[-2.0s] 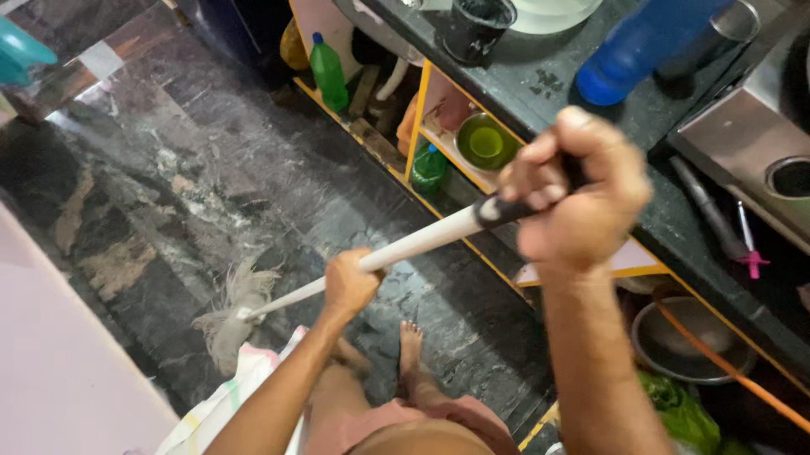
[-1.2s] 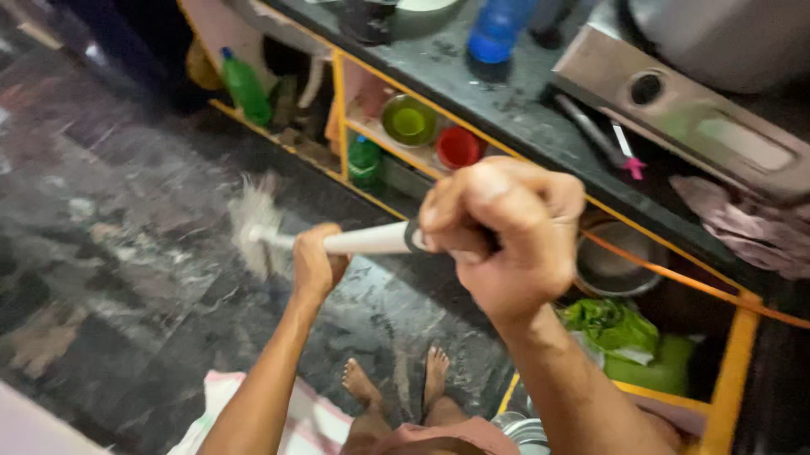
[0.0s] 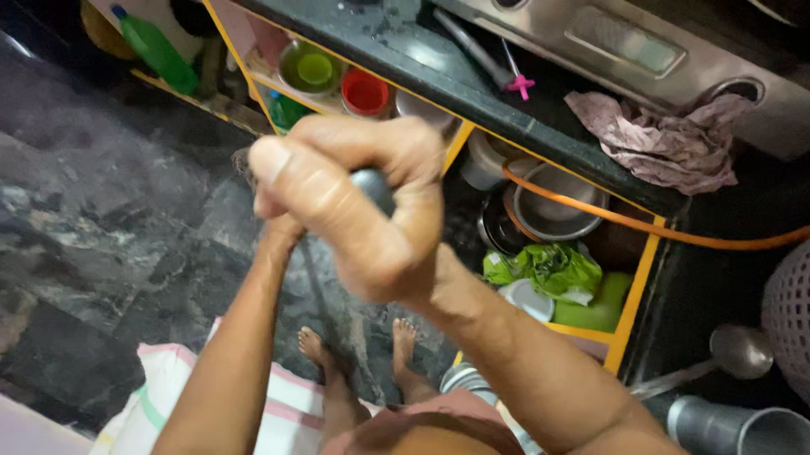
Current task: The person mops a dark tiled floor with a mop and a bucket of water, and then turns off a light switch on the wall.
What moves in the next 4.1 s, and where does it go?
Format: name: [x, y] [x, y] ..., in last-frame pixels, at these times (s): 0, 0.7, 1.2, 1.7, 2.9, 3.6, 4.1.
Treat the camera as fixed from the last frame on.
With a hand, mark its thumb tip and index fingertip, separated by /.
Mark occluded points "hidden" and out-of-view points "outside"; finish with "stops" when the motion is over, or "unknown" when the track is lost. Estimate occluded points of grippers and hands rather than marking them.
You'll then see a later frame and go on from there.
string mop with white handle and black grip: [297, 212] [340, 247] [338, 176] [349, 220] outside outside outside
left hand: [327, 185]/[320, 179] [329, 248]/[330, 249] [340, 190]/[335, 190] [358, 226]/[351, 226] [61, 184]/[68, 189] outside outside
right hand: [275, 144]/[277, 221] [443, 148]/[419, 228] [462, 58]/[418, 84] outside/[494, 13] outside outside outside

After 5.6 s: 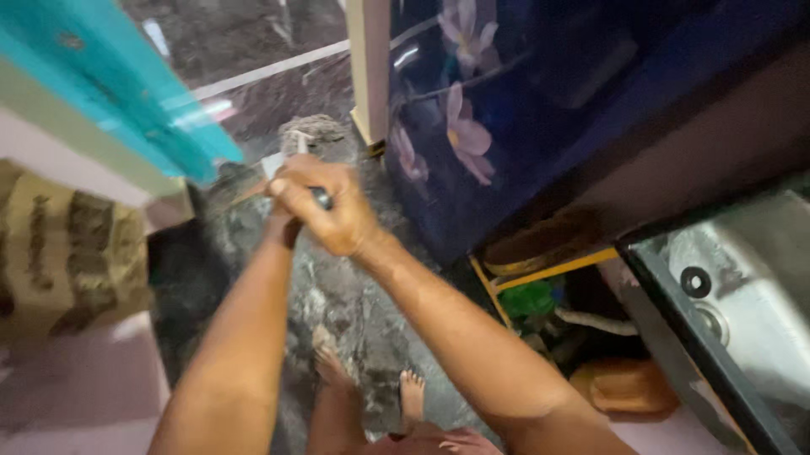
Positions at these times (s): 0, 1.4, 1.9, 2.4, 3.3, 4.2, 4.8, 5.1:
string mop with white handle and black grip: [304, 171] outside outside outside outside outside outside outside
left hand: [325, 170]/[319, 158] outside outside outside outside outside outside outside
right hand: [284, 186]/[278, 192] outside outside outside outside outside outside outside

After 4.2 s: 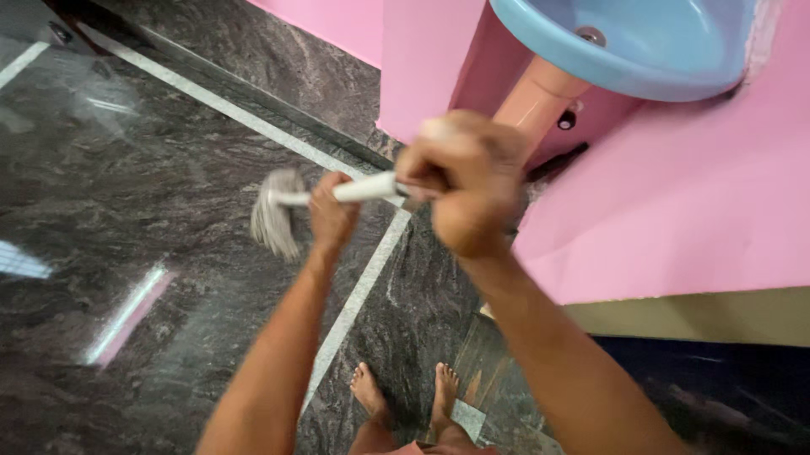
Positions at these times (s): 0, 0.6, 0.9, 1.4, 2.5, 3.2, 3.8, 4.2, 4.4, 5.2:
string mop with white handle and black grip: [344, 192] [254, 250] [267, 330] [285, 213] [299, 132] [181, 50] [168, 196] [139, 60] [127, 52] [115, 45]
left hand: [359, 182]/[352, 188] [272, 235]/[257, 240] [284, 316]/[274, 315] [304, 207]/[297, 207] [303, 174]/[303, 159] [227, 99]/[218, 99] [200, 237]/[195, 241] [199, 93]/[186, 95] [180, 89]/[168, 80] [162, 113]/[156, 119]
right hand: [432, 136]/[413, 148] [254, 54]/[185, 93] [336, 135]/[301, 200] [311, 121]/[278, 91] outside outside [168, 13]/[162, 31] outside outside/[93, 2] outside

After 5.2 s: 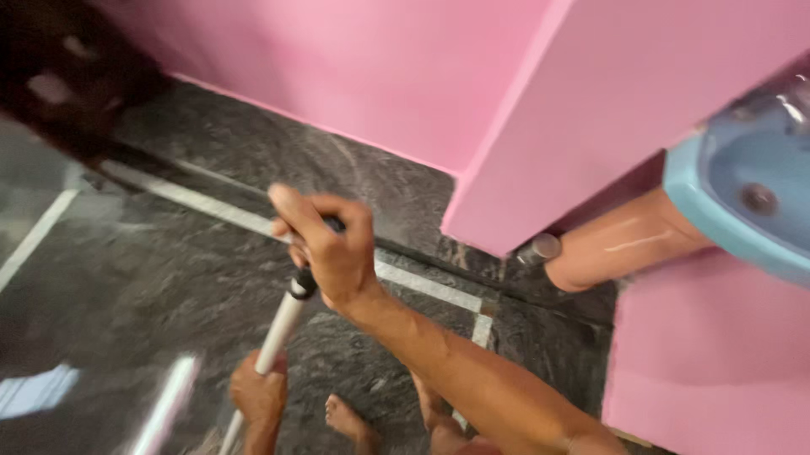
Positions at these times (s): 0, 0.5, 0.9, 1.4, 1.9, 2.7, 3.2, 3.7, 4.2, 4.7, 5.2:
string mop with white handle and black grip: [266, 360] [157, 235] [140, 275] [133, 433] [93, 259] [154, 258] outside outside outside outside outside
left hand: [277, 358]/[268, 361] [214, 229]/[209, 222] [205, 272]/[194, 273] [184, 428]/[180, 431] [157, 251]/[154, 246] [196, 276]/[189, 282] [66, 120]/[79, 133] outside outside outside outside
right hand: [284, 204]/[281, 243] [48, 189]/[71, 224] [145, 64]/[144, 119] [104, 262]/[107, 294] outside [111, 50]/[110, 91] outside outside outside outside outside

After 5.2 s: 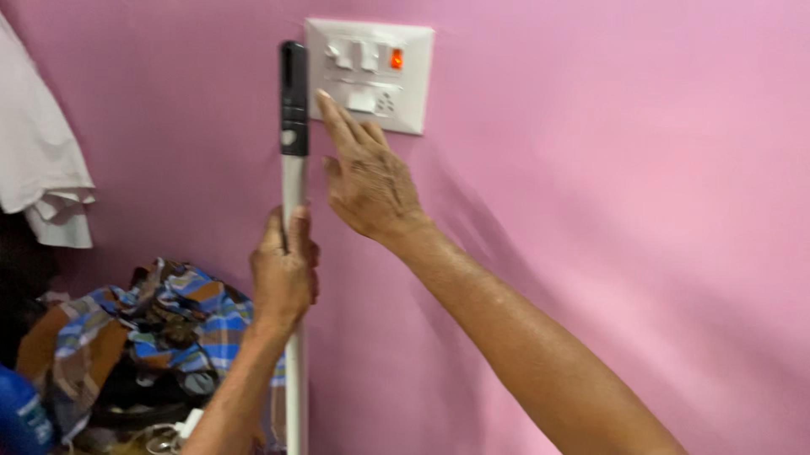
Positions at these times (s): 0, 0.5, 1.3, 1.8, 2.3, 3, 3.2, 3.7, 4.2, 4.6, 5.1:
string mop with white handle and black grip: [295, 303] [294, 261] [300, 196] [302, 193] [305, 198] [297, 176] [302, 176] [319, 191] [382, 329] outside outside
left hand: [300, 207]/[311, 208] [305, 175]/[314, 184] [311, 116]/[317, 127] [309, 115]/[316, 126] [313, 116]/[320, 124] [307, 115]/[310, 127] [311, 119]/[313, 130] [327, 132]/[336, 142] [390, 319]/[377, 286] outside/[435, 415] outside
right hand: [334, 165]/[333, 91] [332, 128]/[336, 71] [365, 113]/[359, 64] [366, 119]/[361, 67] [353, 115]/[348, 67] [355, 122]/[344, 69] [355, 123]/[345, 71] outside [394, 118]/[391, 151] [485, 241]/[483, 287] outside

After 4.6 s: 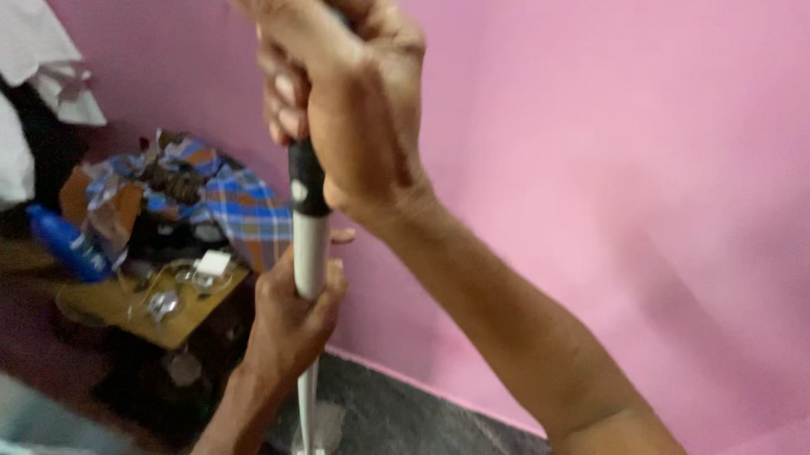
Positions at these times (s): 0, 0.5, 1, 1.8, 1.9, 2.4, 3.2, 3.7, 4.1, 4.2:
string mop with white handle and black grip: [309, 291] outside outside outside outside outside outside hidden outside outside
left hand: [340, 269]/[349, 235] [340, 446]/[335, 447] outside outside outside outside outside outside outside outside
right hand: outside/[274, 53] [290, 426]/outside outside outside outside outside outside unknown

